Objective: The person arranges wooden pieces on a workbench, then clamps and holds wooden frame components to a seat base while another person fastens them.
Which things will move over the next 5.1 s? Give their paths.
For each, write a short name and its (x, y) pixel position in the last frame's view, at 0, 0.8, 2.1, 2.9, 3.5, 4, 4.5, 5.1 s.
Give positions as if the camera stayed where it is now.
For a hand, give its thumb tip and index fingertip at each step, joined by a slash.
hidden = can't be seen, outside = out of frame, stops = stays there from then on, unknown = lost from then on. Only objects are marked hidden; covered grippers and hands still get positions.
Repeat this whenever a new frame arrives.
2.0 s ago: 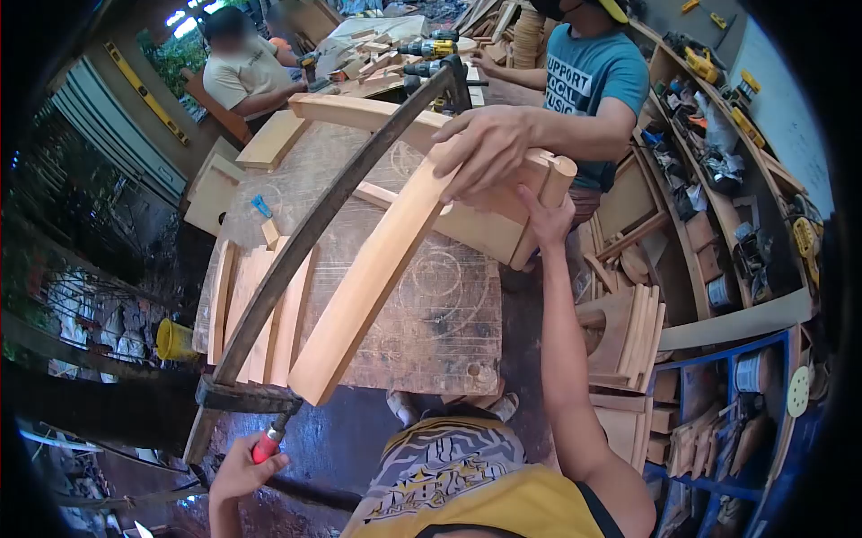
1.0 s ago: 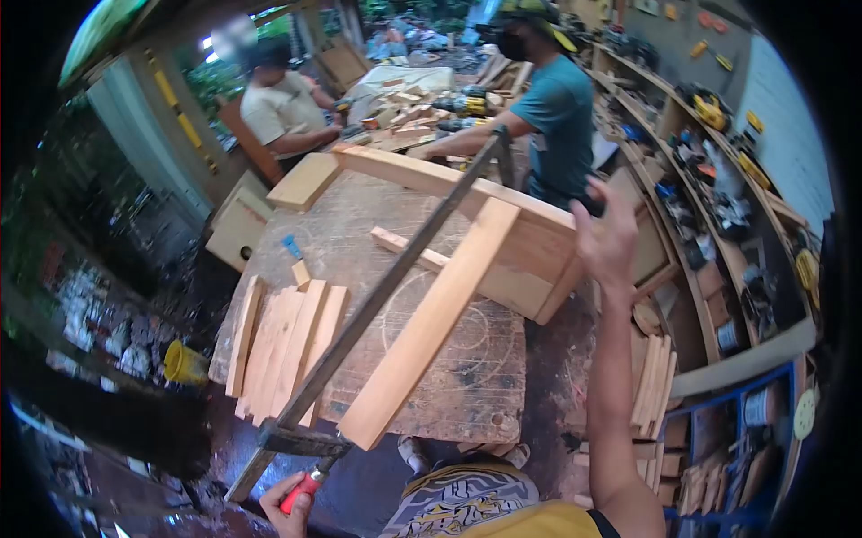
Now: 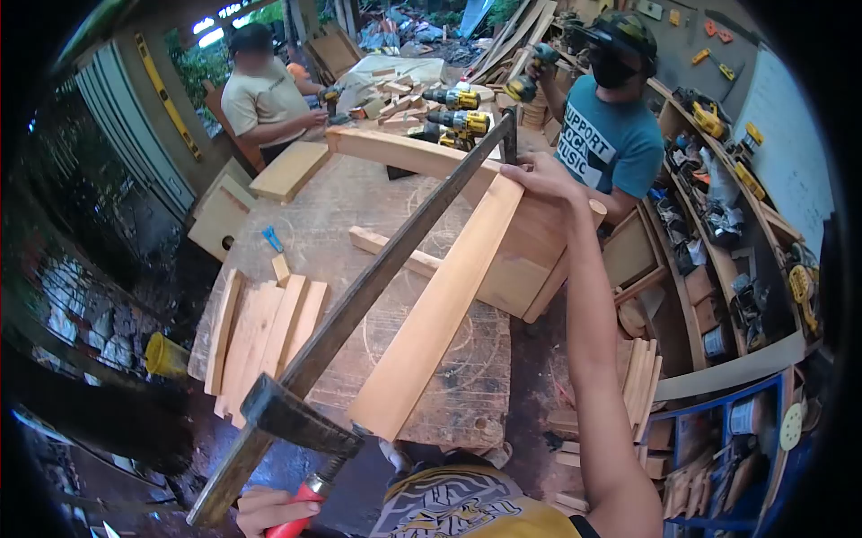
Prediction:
long steel bar clamp with red handle: (370, 282) (402, 154) (415, 95) (397, 171) (379, 222) (387, 258) (375, 284) (383, 303)
long light wooden rail: (444, 296) (470, 226) (491, 206) (480, 225) (467, 257) (456, 275) (465, 276) (458, 295)
left hand: outside/(298, 506) outside/(291, 495) (273, 461)/(303, 436) (260, 525)/(291, 498) outside/(290, 531) outside outside outside/(299, 531)
right hand: (502, 165)/(514, 163) (538, 145)/(536, 146) (414, 284)/(423, 246) (400, 337)/(396, 311) (384, 371)/(377, 351) (370, 409)/(359, 398) (366, 414)/(351, 407) (362, 431)/(345, 425)

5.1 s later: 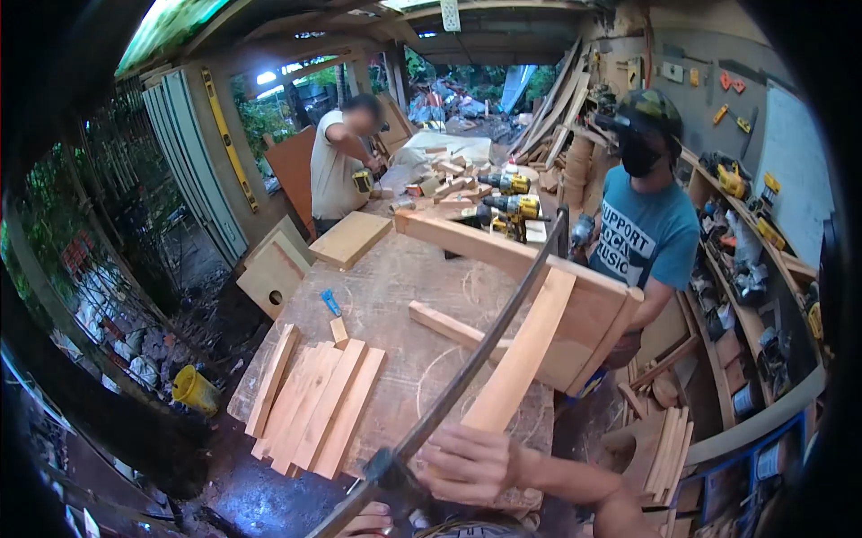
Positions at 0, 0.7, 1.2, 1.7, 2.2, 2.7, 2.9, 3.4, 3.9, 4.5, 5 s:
long steel bar clamp with red handle: (474, 366) (486, 358) (488, 366) (493, 357) (469, 393) (463, 414) (472, 399) (475, 393) (465, 359) (463, 359) (460, 346)
long light wooden rail: (519, 366) (515, 371) (507, 372) (509, 369) (484, 400) (490, 397) (501, 387) (500, 386) (508, 385) stops
left hand: outside outside outside outside/(388, 533) outside outside/(387, 529) (365, 528)/(380, 514) (394, 513)/(395, 500) (399, 531)/(405, 517) outside/(416, 535) outside
right hand: (441, 473)/(428, 467) (429, 492)/(412, 485) (415, 494)/(408, 493) (417, 496)/(415, 493) (420, 506)/(401, 499) (424, 504)/(408, 498) (422, 499)/(401, 492) (423, 489)/(410, 480) (449, 493)/(446, 467) (459, 458)/(479, 418) (461, 460)/(481, 426)

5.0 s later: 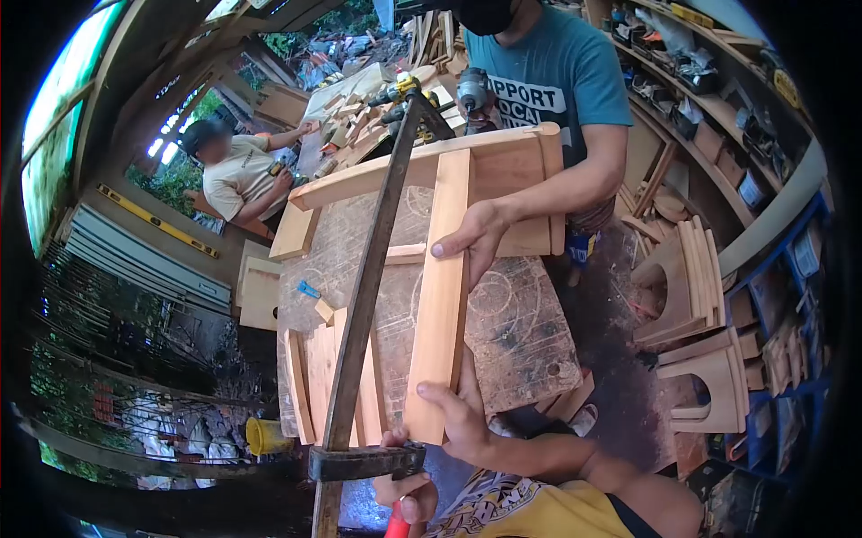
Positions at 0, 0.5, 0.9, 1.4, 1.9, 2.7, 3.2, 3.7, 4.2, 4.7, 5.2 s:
long steel bar clamp with red handle: (368, 276) (383, 278) (385, 321) (369, 343) (372, 349) (372, 344) (374, 347) (383, 339) (384, 326) (385, 323) (390, 317)
long light wooden rail: (442, 289) (440, 291) (437, 300) (442, 310) stops
left hand: (404, 502)/(428, 479) (400, 504)/(388, 472) (414, 536)/(392, 501) outside/(402, 506) outside/(430, 526) outside/(418, 537) outside/(413, 537) outside (395, 535)/(412, 537) (395, 528)/outside (400, 527)/outside

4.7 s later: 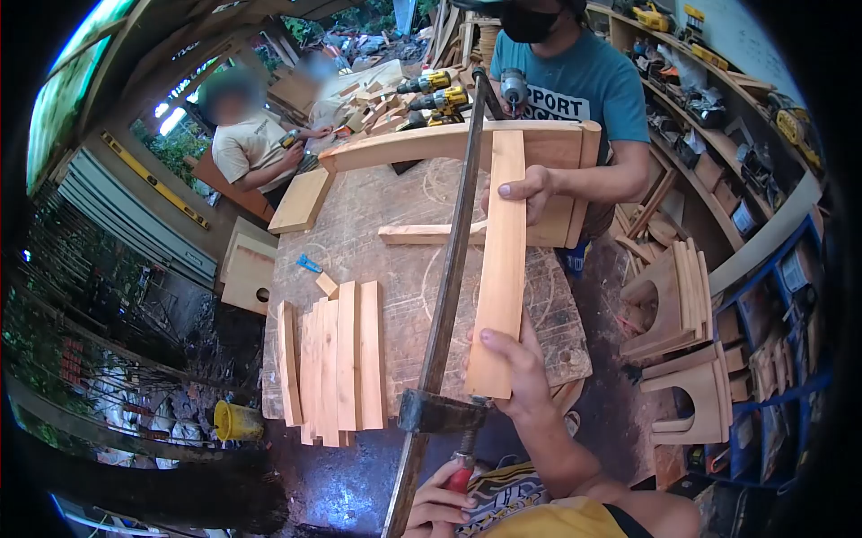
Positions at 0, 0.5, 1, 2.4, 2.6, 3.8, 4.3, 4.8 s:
long steel bar clamp with red handle: (453, 262) (452, 261) (451, 261) (471, 249) (475, 257) (455, 277) (461, 267) (459, 250)
left hand: (446, 502)/(464, 517) (448, 502)/(460, 523) (453, 506)/(463, 523) (459, 503)/(477, 514) (463, 523)/(470, 523) (452, 516)/(449, 527) (444, 507)/(453, 524) (448, 509)/(459, 523)

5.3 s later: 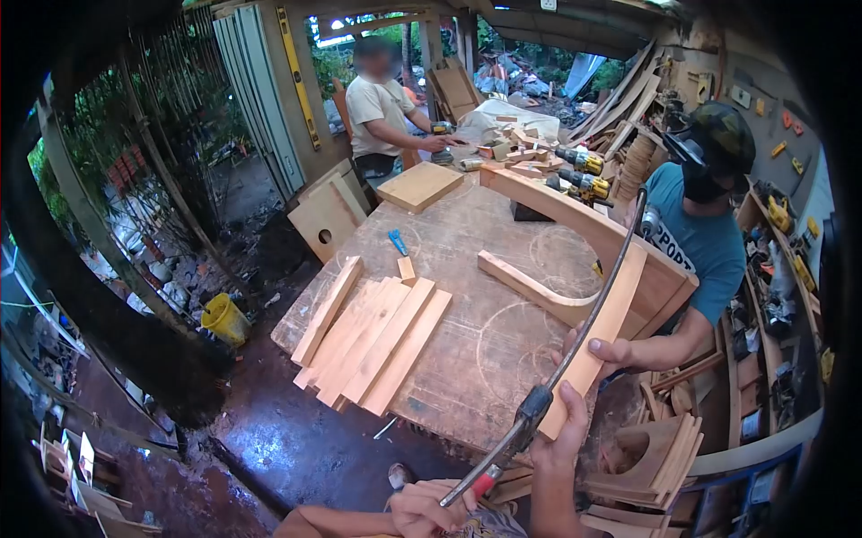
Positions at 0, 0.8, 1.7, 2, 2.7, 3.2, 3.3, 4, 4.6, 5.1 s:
long steel bar clamp with red handle: (589, 323) (594, 317) (593, 312) (598, 302) (622, 247) (617, 248) (620, 246) (637, 241) (598, 286) (557, 324)
long light wooden rail: (602, 336) (601, 336) (606, 332) (607, 329) (630, 297) (630, 297) (630, 297) (643, 269) (626, 300) (608, 317)
left hand: (448, 512)/(453, 532) (442, 528)/(465, 522) (508, 501)/(506, 474) (498, 530)/(508, 473) (461, 517)/(450, 437) (511, 520)/(523, 505) (519, 515)/(528, 501) (546, 504)/(556, 482) (475, 505)/(498, 496) (465, 501)/(472, 464)
right hand: (570, 380)/(566, 365) (567, 380)/(561, 372) (571, 390)/(557, 364) (569, 390)/(556, 363) (614, 420)/(594, 398) (645, 383)/(642, 372) (656, 368)/(657, 358) (613, 336)/(608, 318) (586, 379)/(583, 357) (555, 416)/(558, 397)

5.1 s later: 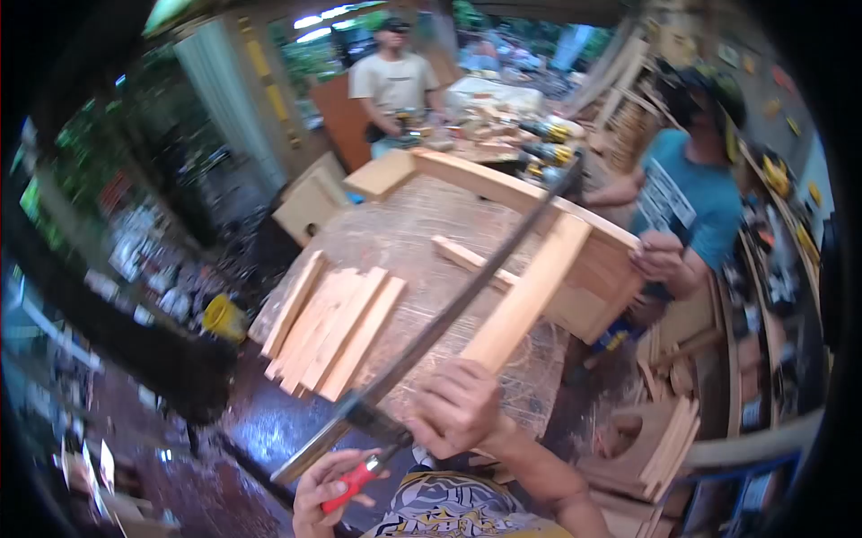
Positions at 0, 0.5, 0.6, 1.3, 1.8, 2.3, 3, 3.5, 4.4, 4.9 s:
long steel bar clamp with red handle: (451, 312) (462, 302) (457, 310) (462, 344) (458, 362) (509, 266) (416, 320) (440, 337) (458, 325) (442, 342)
long light wooden rail: (523, 303) (507, 330) (507, 330) (507, 330) (507, 330) (507, 330) (507, 330) (515, 332) (520, 336) (522, 343)
left hand: (338, 481)/(358, 449) (330, 471)/(335, 450) (323, 470)/(337, 449) (322, 490)/(343, 473) (362, 489)/(364, 469) (364, 485)/(370, 462) (391, 490)/(364, 486) (412, 500)/(386, 514) (407, 504)/(384, 517) (425, 507)/(403, 521)
right hand: (419, 412)/(428, 392) (565, 219)/(571, 212) (571, 146)/(587, 141) (554, 146)/(551, 142) (552, 210)/(570, 177) (595, 65)/(599, 48) (496, 383)/(463, 367) (451, 411)/(442, 409) (423, 438)/(413, 427) (437, 446)/(433, 415)

